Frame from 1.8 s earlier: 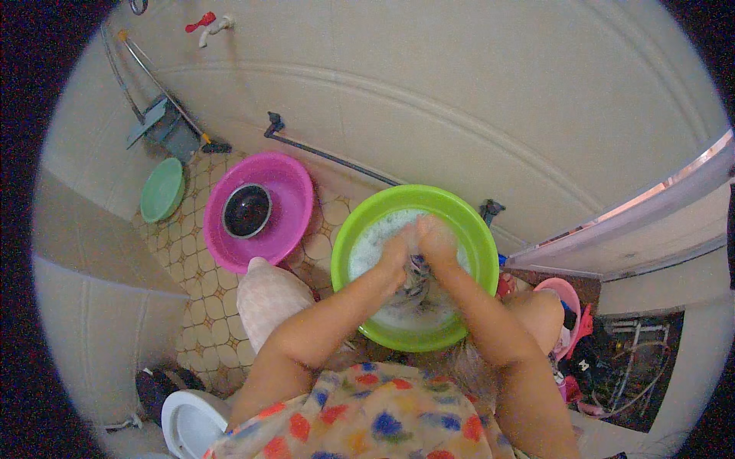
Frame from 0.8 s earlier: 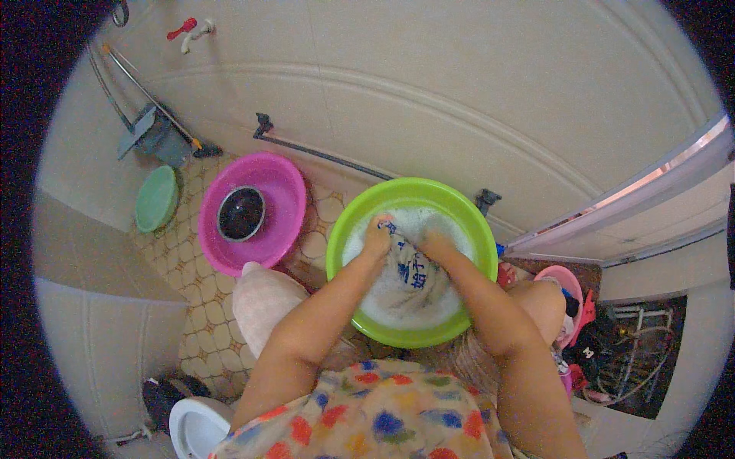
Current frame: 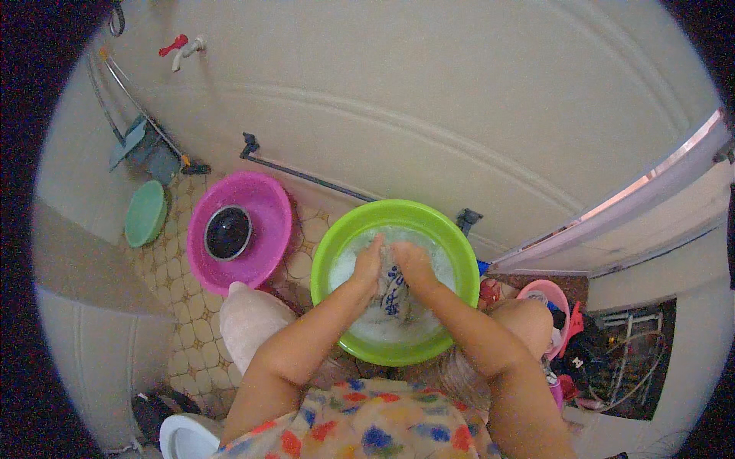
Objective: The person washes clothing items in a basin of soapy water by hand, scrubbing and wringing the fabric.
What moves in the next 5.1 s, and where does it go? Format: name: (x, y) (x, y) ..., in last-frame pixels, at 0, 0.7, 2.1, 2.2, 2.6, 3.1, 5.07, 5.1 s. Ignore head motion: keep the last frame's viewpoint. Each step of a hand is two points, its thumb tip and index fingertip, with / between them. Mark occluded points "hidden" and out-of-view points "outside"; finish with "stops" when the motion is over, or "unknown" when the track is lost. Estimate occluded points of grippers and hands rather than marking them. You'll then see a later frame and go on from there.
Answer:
light grey garment with blue lettering: (393, 287) (394, 285) (397, 282) (393, 285) (394, 290) (400, 291) (381, 310) (381, 313)
left hand: (380, 236)/(391, 244) (379, 248)/(379, 245) (378, 257)/(377, 235) (374, 259)/(373, 239) (384, 242)/(389, 247) (387, 242)/(402, 247) (380, 241)/(390, 247) (381, 243)/(391, 248)
right hand: (391, 254)/(396, 256) (397, 256)/(405, 251) (404, 252)/(407, 245) (399, 264)/(402, 255) (391, 257)/(393, 252) (396, 248)/(398, 246) (371, 275)/(374, 270) (373, 275)/(377, 270)

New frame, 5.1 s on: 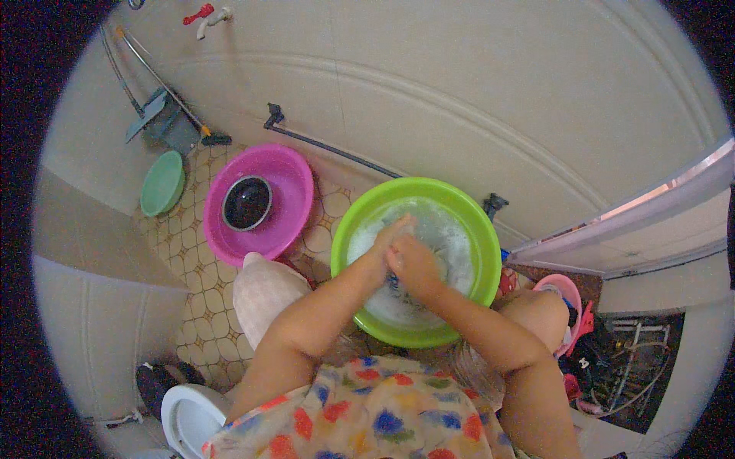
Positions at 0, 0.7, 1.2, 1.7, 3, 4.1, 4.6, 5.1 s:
light grey garment with blue lettering: (402, 291) (420, 269) (432, 250) (433, 250) (430, 257) (418, 249) (418, 251) (415, 264)
left hand: (408, 220)/(417, 227) (410, 215)/(422, 224) (413, 213)/(415, 205) (408, 243)/(407, 225) (399, 247)/(396, 231) (384, 216)/(388, 212) (402, 223)/(393, 204) (411, 215)/(420, 218)
right hand: (399, 252)/(403, 248) (424, 223)/(427, 215) (448, 220)/(444, 211) (456, 219)/(452, 208) (453, 240)/(451, 240) (449, 233)/(443, 227) (430, 228)/(442, 211) (422, 233)/(426, 224)

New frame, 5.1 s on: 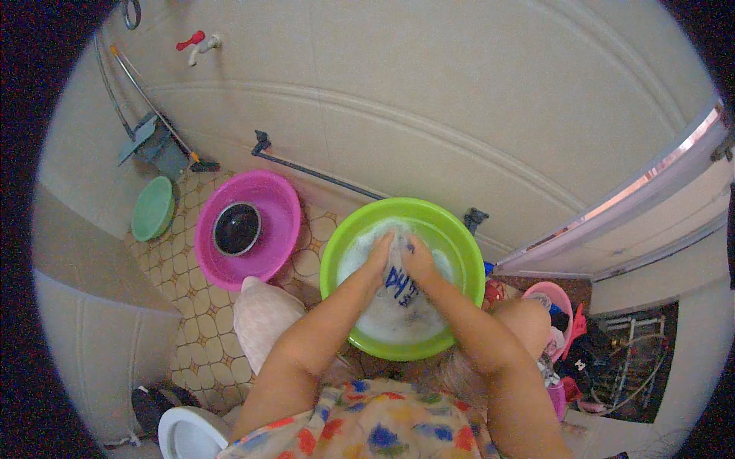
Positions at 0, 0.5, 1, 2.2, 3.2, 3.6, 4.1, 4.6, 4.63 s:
light grey garment with blue lettering: (400, 281) (404, 293) (399, 282) (397, 275) (406, 276) (398, 266) (416, 267) (391, 263) (388, 263)
left hand: (393, 233)/(402, 236) (400, 237)/(418, 242) (383, 248)/(377, 235) (376, 240)/(373, 234) (388, 230)/(407, 241) (343, 214)/(367, 219) (401, 272)/(402, 235) (377, 217)/(384, 217) (368, 212)/(378, 212)
right hand: (404, 249)/(408, 241) (400, 241)/(408, 247) (407, 264)/(415, 254) (412, 258)/(417, 245) (410, 244)/(412, 242) (430, 248)/(425, 259) (432, 244)/(432, 248) (416, 271)/(415, 257) (417, 271)/(416, 256)

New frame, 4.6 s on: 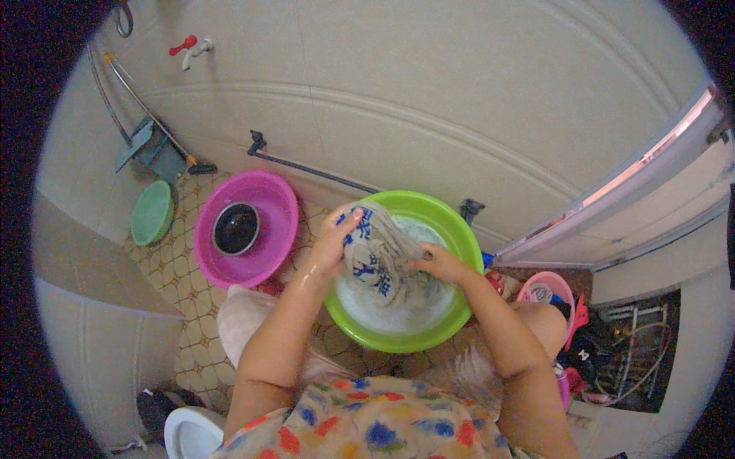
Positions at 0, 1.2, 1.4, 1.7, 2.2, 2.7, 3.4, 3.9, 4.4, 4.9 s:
light grey garment with blue lettering: (382, 259) (399, 279) (382, 294) (393, 295) (393, 280) (386, 295) (388, 278) (381, 293) (405, 282) (399, 264)
left hand: (359, 209)/(369, 209) (384, 232)/(390, 231) (381, 231)/(397, 237) (392, 232)/(405, 236) (381, 243)/(380, 234) (388, 230)/(403, 235) (377, 241)/(375, 231) (376, 226)/(388, 228) (391, 230)/(406, 238) (376, 242)/(380, 228)
right hand: (412, 266)/(411, 252) (401, 242)/(406, 234) (377, 256)/(384, 252) (388, 244)/(394, 238) (400, 257)/(409, 244) (378, 259)/(381, 253) (393, 257)/(405, 240) (376, 260)/(381, 255) (403, 238)/(405, 235) (420, 237)/(419, 235)

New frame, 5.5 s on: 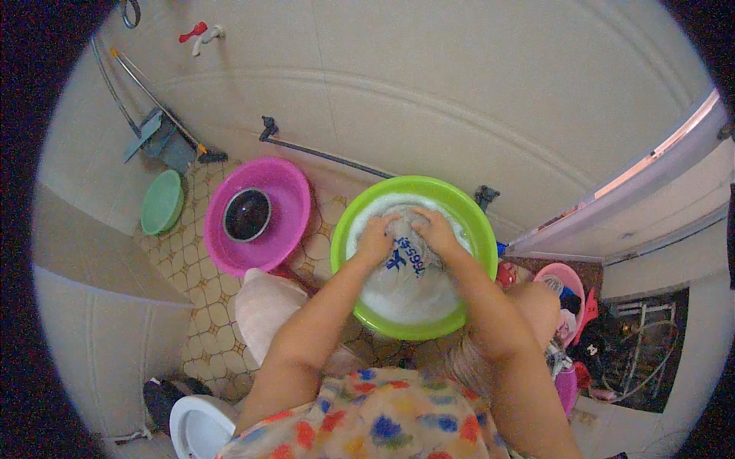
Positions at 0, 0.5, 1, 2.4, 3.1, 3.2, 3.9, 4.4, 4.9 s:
light grey garment with blue lettering: (407, 252) (409, 250) (428, 252) (407, 283) (410, 262) (407, 255) (402, 277) (409, 280) (402, 285)
left hand: (396, 238)/(393, 215) (402, 232)/(395, 217) (402, 244)/(397, 233) (393, 204)/(409, 209) (397, 213)/(407, 213) (392, 217)/(393, 210) (390, 216)/(401, 220) (397, 212)/(414, 216) (393, 213)/(411, 222)
right hand: (414, 228)/(417, 211) (424, 218)/(419, 214) (454, 215)/(448, 205) (386, 224)/(393, 228) (415, 204)/(416, 210) (418, 203)/(418, 208) (397, 230)/(400, 230) (400, 220)/(408, 225) (389, 232)/(392, 229)

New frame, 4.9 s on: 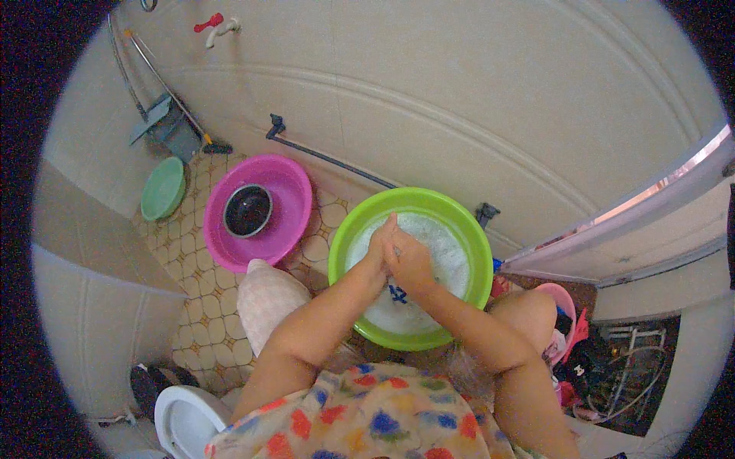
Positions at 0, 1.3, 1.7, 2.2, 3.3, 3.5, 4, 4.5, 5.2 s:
light grey garment with blue lettering: (397, 294) (405, 266) (402, 269) (412, 281) (401, 264) (393, 264) (401, 259) (410, 257) (399, 273)
left hand: (394, 222)/(411, 232) (393, 245)/(394, 222) (400, 233)/(398, 224) (406, 228)/(418, 233) (394, 225)/(386, 224) (392, 219)/(386, 216) (394, 222)/(403, 217) (384, 214)/(384, 204) (392, 228)/(396, 228)
right hand: (388, 241)/(392, 238) (414, 243)/(421, 226) (412, 236)/(421, 230) (409, 234)/(412, 235) (418, 245)/(422, 242) (414, 261)/(416, 253) (414, 262)/(415, 251) (442, 231)/(441, 224) (413, 239)/(419, 228)

